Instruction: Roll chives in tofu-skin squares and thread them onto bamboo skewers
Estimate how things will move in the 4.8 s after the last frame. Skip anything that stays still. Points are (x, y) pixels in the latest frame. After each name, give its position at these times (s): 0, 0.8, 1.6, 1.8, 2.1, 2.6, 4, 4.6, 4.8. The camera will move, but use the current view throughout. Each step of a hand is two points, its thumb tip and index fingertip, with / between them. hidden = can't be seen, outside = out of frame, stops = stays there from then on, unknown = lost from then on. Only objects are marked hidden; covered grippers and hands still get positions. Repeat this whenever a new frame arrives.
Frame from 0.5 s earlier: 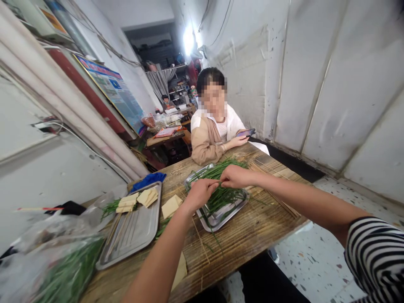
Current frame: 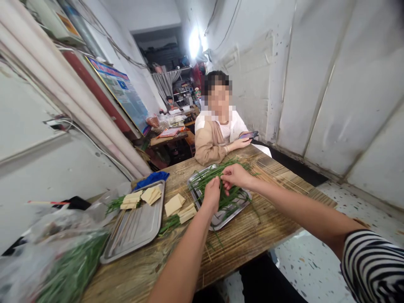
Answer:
small bunch of chives: (222, 182) (212, 193) (162, 262) (166, 265) (168, 268) (174, 270) (173, 273) outside outside
tofu-skin square: (181, 269) (181, 269) (181, 269) (181, 269) (181, 272) (179, 261) stops
left hand: (221, 174)/(224, 182) (218, 184)/(209, 196) (156, 271)/(166, 259) (164, 269)/(175, 258) (165, 274)/(170, 260) (166, 281)/(176, 269) (174, 275)/(180, 270) (177, 282)/(183, 273) (179, 281)/(183, 277)
right hand: (221, 178)/(223, 180) (216, 197)/(206, 191) (165, 267)/(163, 266) (171, 266)/(165, 267) (177, 263)/(171, 266) (182, 265)/(186, 271) (182, 266)/(190, 265) (186, 277)/(185, 273) (184, 281)/(184, 272)

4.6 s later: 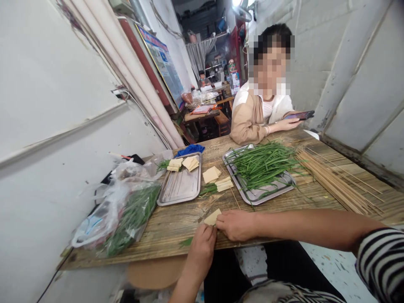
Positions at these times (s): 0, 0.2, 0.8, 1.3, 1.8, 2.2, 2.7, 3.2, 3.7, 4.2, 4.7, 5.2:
small bunch of chives: (188, 242) (188, 242) (186, 242) (184, 244) (184, 242) (184, 242) (183, 244) (183, 246) (184, 243) (184, 240) (184, 238) (184, 229)
left hand: (216, 235)/(221, 231) (219, 236)/(222, 234) (215, 229)/(220, 230) (217, 231)/(219, 226) (216, 226)/(221, 231) (214, 226)/(219, 226) (212, 226)/(214, 228) (214, 225)/(215, 232) (212, 226)/(215, 226) (211, 224)/(214, 225) (212, 222)/(217, 222) (213, 219)/(216, 214)
right hand: (223, 235)/(222, 231) (222, 237)/(221, 230) (220, 228)/(226, 229) (220, 224)/(218, 225) (219, 231)/(219, 228) (220, 228)/(223, 228) (219, 225)/(226, 226) (219, 225)/(224, 226) (219, 223)/(221, 223) (219, 224)/(224, 224) (217, 219)/(220, 218) (215, 218)/(219, 217)

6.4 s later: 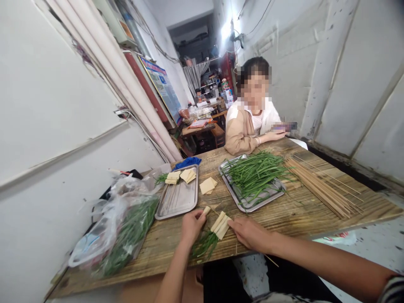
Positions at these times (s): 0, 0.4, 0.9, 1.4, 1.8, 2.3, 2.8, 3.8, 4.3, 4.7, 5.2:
bamboo skewer with chive tofu rolls: (220, 226) (223, 226) (223, 226) (221, 224) (218, 220) (216, 215) stops
left hand: (206, 212)/(206, 214) (211, 212)/(213, 212) (211, 212)/(212, 212) (210, 212)/(213, 212) (210, 212)/(213, 213) (217, 218)/(211, 209) (216, 224)/(209, 212) stops
right hand: (237, 232)/(228, 226) (240, 234)/(230, 227) (239, 236)/(230, 230) (235, 232)/(228, 229) (232, 226)/(224, 223) (226, 222)/(222, 218) (321, 184)/(326, 191) unknown

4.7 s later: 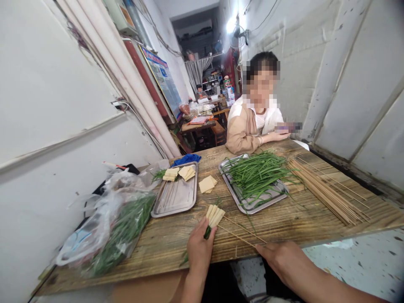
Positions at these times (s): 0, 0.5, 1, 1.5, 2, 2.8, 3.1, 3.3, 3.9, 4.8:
tofu-skin square: (210, 212) (209, 212) (208, 213) (208, 213) (208, 213) (209, 213) (208, 212) (208, 213) (179, 180) (173, 168)
bamboo skewer with chive tofu rolls: (216, 216) (215, 216) (214, 217) (214, 217) (214, 217) (215, 216) (214, 216) (214, 217) (182, 183) (172, 172)
bamboo skewer: (240, 238) (238, 237) (235, 234) (233, 232) (231, 231) (225, 228) (227, 228) (227, 228) (195, 192) hidden
left hand: (214, 227)/(209, 219) (213, 228)/(209, 220) (211, 228)/(207, 222) (211, 227)/(208, 221) (211, 227)/(209, 222) (210, 227)/(209, 222) (211, 228)/(204, 218) (208, 234)/(203, 224) (182, 252)/(177, 242) (180, 253)/(184, 243)
right hand: (270, 257)/(255, 250) (269, 251)/(258, 253) (265, 249)/(255, 251) (263, 248)/(250, 246) (260, 246)/(247, 246) (243, 236)/(237, 240) (242, 231)/(241, 231) (246, 231)/(244, 234) (204, 194)/(203, 197) (180, 217)/(184, 218)

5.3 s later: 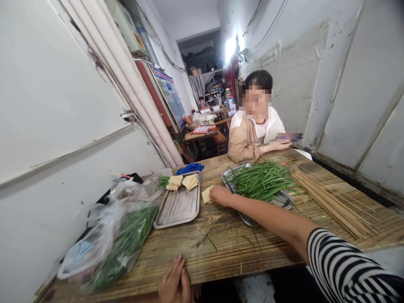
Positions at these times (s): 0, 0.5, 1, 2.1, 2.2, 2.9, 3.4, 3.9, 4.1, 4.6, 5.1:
tofu-skin square: (208, 194) (208, 194) (206, 195) (208, 194) (209, 192) (208, 211) (211, 221) (202, 235) (197, 241) (161, 251) (158, 256)
left hand: (184, 272)/(185, 260) (185, 269)/(186, 258) (185, 270)/(186, 258) (215, 227)/(216, 214) (222, 214)/(217, 200) (197, 211)/(200, 204) (207, 221)/(207, 218) (191, 227)/(205, 224) (186, 232)/(196, 227) (151, 245)/(145, 235) (201, 238)/(204, 230)
right hand: (212, 198)/(213, 199) (214, 194)/(213, 197) (212, 198)/(210, 197) (209, 190)/(210, 193) (208, 189)/(209, 192) (205, 200)/(206, 205) (211, 217)/(213, 217) unknown

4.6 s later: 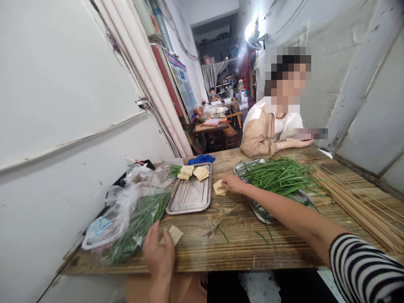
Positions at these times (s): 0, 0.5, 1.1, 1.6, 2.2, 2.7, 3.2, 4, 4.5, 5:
tofu-skin square: (220, 187) (220, 186) (223, 191) (227, 214) (236, 242) (236, 240) (226, 227) (235, 223) stops
small bunch of chives: hidden hidden hidden hidden hidden hidden hidden (269, 184) (265, 201) (256, 197)
left hand: (166, 229)/(160, 219) (213, 229)/(216, 221) (222, 206)/(216, 198) (216, 210)/(216, 203) (223, 259)/(227, 246) (227, 235)/(226, 232) (217, 225)/(216, 214) (232, 223)/(230, 207) (261, 199)/(261, 207) (246, 201)/(246, 210)
right hand: (223, 183)/(224, 186) (224, 188)/(224, 190) (221, 186)/(222, 190) (222, 209)/(220, 207) (244, 255)/(241, 253) (238, 232)/(231, 225) (250, 205)/(249, 208) (273, 186)/(273, 188) (270, 197)/(269, 198) (270, 197)/(268, 191)

